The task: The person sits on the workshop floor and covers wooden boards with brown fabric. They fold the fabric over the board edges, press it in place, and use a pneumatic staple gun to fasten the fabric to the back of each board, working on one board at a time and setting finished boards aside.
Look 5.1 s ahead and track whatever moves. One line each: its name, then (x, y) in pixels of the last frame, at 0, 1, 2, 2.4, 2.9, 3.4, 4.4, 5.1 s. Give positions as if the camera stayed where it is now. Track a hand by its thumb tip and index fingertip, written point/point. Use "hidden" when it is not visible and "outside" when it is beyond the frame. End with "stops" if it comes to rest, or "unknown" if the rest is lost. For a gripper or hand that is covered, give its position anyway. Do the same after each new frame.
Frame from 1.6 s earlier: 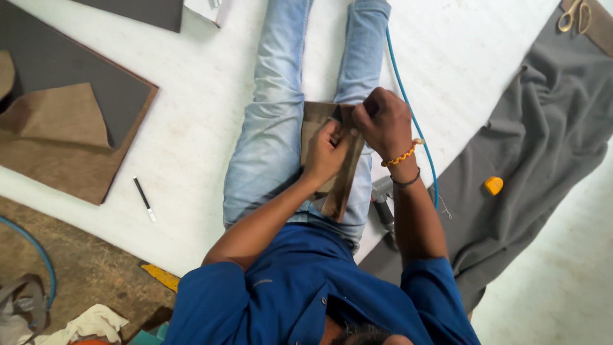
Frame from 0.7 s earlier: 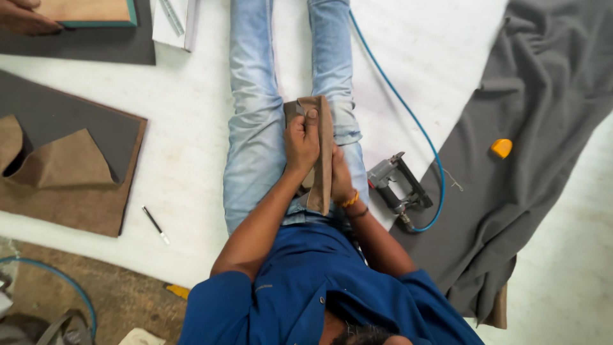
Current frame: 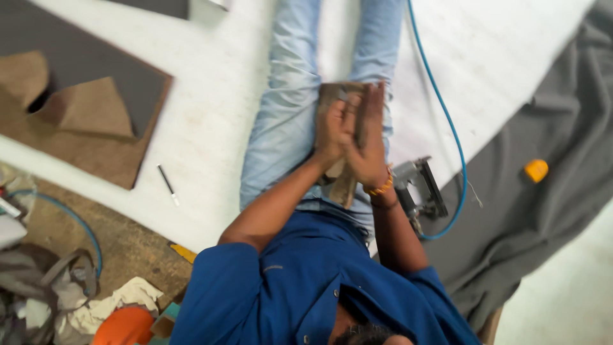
board covered in brown fabric: (345, 142) (347, 144) (348, 136) (350, 139) (355, 141) (354, 139) (353, 141) (307, 135)
pneumatic staple gun with blue hose: (419, 192) (419, 192) (428, 183) (434, 128) (399, 121) (393, 131) (371, 150) (434, 175)
left hand: (356, 98)/(356, 114) (363, 104)/(356, 124) (394, 102)/(380, 118) (394, 102)/(381, 119) (404, 117)/(388, 116) (401, 121)/(386, 109) (391, 142)/(382, 126) (295, 115)/(299, 121)
right hand: (339, 136)/(372, 94) (361, 142)/(386, 103) (422, 201)/(433, 190) (455, 157)/(456, 122) (438, 145)/(441, 127) (432, 160)/(435, 141) (404, 174)/(410, 156) (417, 193)/(433, 180)

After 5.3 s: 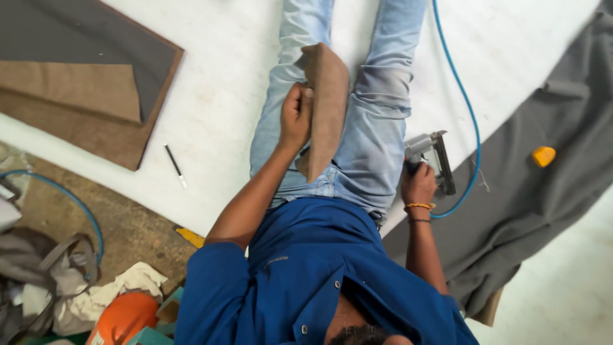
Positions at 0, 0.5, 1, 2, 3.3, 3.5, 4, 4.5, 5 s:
board covered in brown fabric: (324, 110) (314, 102) (296, 108) (381, 65) (383, 117) (382, 119) (375, 119) stops
left hand: (309, 90)/(312, 91) (318, 161)/(293, 120) (281, 158)/(269, 126) (301, 61)/(311, 54) (425, 87)/(422, 92) (427, 85)/(422, 91) (424, 79)/(421, 89) (425, 77)/(420, 89) (423, 72)/(419, 84)
right hand: (406, 168)/(417, 161) (312, 113)/(295, 95) (316, 43)/(310, 38) (424, 108)/(446, 54) (461, 107)/(459, 110) (440, 106)/(446, 110) (444, 100)/(449, 88) (446, 90)/(460, 81) (455, 77)/(435, 102)

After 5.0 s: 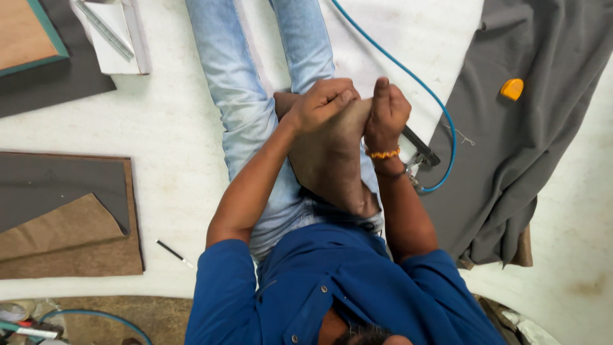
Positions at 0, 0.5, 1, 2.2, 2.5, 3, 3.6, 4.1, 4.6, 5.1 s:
board covered in brown fabric: (328, 153) (322, 148) (294, 161) (281, 172) (273, 170) (288, 168) (298, 165) (287, 162) (290, 167) (292, 165)
pneumatic staple gun with blue hose: (415, 151) (415, 151) (415, 151) (415, 151) (415, 151) (415, 151) (415, 151) (415, 151) (415, 151) (399, 148)
left hand: (351, 94)/(354, 103) (289, 97)/(294, 85) (251, 108)/(261, 89) (277, 163)/(256, 106) (272, 162)/(257, 101) (302, 163)/(259, 113) (299, 155)/(298, 108) (293, 158)/(262, 107) (277, 109)/(269, 104) (281, 103)/(273, 101)
right hand: (385, 80)/(379, 108) (341, 70)/(330, 97) (280, 82)/(280, 106) (276, 121)/(280, 123) (264, 116)/(266, 118) (299, 110)/(293, 120) (320, 108)/(313, 127) (288, 121)/(294, 138) (282, 114)/(274, 124) (381, 173)/(397, 160)

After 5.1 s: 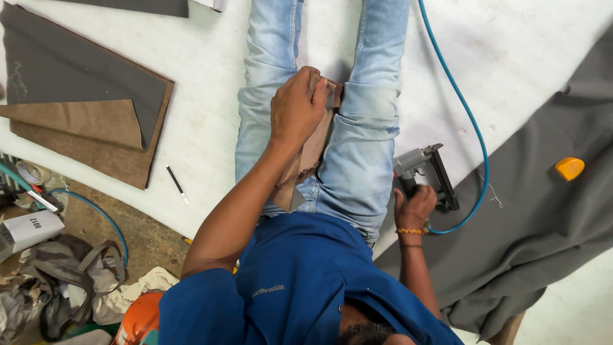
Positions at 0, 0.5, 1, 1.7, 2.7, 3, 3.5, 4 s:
board covered in brown fabric: (308, 144) (309, 138) (307, 145) (308, 142) (348, 147) (346, 147) (338, 145) (334, 143)
pneumatic staple gun with blue hose: (423, 175) (432, 138) (366, 113) (377, 115) (435, 174) stops
left hand: (322, 80)/(316, 76) (320, 80)/(312, 75) (314, 90)/(305, 64) (318, 89)/(270, 45) (368, 167)/(343, 104) (360, 180)/(335, 118) (347, 164)/(321, 94) (348, 194)/(320, 122)
right hand: (395, 193)/(416, 187) (419, 167)/(423, 160) (366, 142)/(365, 134) (375, 146)/(377, 113) (401, 96)/(383, 96) (396, 96)/(368, 99) (378, 96)/(353, 94) (375, 92)/(349, 95)

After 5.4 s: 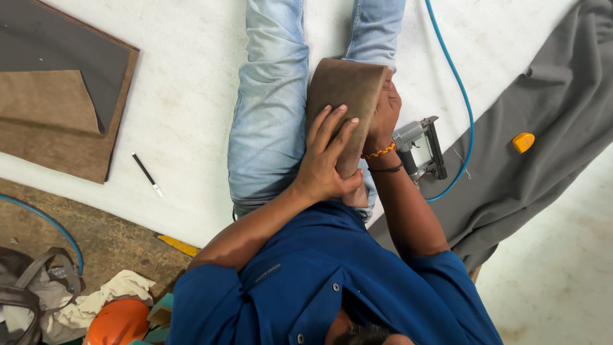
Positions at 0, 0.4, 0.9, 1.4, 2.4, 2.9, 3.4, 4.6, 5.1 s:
board covered in brown fabric: (343, 120) (344, 121) (343, 121) (339, 128) (293, 119) (300, 113) (303, 111) (298, 110) (310, 115)
pneumatic staple gun with blue hose: (420, 149) (420, 149) (420, 149) (420, 149) (420, 149) (414, 148) (429, 106) (339, 92) (429, 64)
left hand: (359, 172)/(356, 120) (361, 164)/(356, 126) (358, 162)/(353, 125) (311, 85)/(316, 62) (282, 98)/(280, 55) (289, 99)/(287, 56) (292, 98)/(294, 55) (285, 94)/(287, 88) (310, 111)/(302, 69)
right hand: (388, 78)/(365, 77) (390, 76)/(362, 78) (388, 75)/(360, 79) (385, 72)/(354, 72) (294, 60)/(282, 58) (390, 165)/(412, 159) (425, 134)/(430, 122) (355, 112)/(355, 97) (423, 93)/(443, 69)

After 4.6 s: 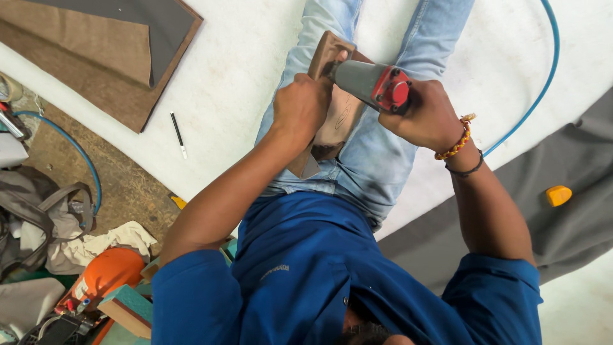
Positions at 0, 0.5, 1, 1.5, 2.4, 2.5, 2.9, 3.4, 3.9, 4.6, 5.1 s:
board covered in brown fabric: (331, 105) (342, 110) (351, 116) (347, 112) (340, 103) (343, 103) (342, 102) (335, 104) (347, 112) (374, 129) (344, 112)
pneumatic staple gun with blue hose: (375, 88) (472, 80) (442, 174) (445, 179) (445, 179) (442, 172) (462, 167) (382, 108) (480, 134) (443, 177) (443, 177)
left hand: (323, 86)/(326, 82) (343, 107)/(344, 62) (351, 147)/(333, 87) (345, 138)/(337, 67) (319, 113)/(337, 75) (321, 115)/(339, 77) (328, 114)/(343, 74) (321, 118)/(333, 91) (348, 151)/(323, 86) (365, 207)/(354, 136) (329, 167)/(315, 116)
right hand: (387, 114)/(390, 100) (459, 110)/(485, 89) (423, 183)/(436, 174) (366, 89)/(354, 92) (432, 147)/(439, 157) (420, 174)/(441, 176) (445, 176)/(463, 171) (383, 135)/(385, 127) (457, 165)/(488, 150) (421, 163)/(420, 161) (340, 134)/(336, 134)

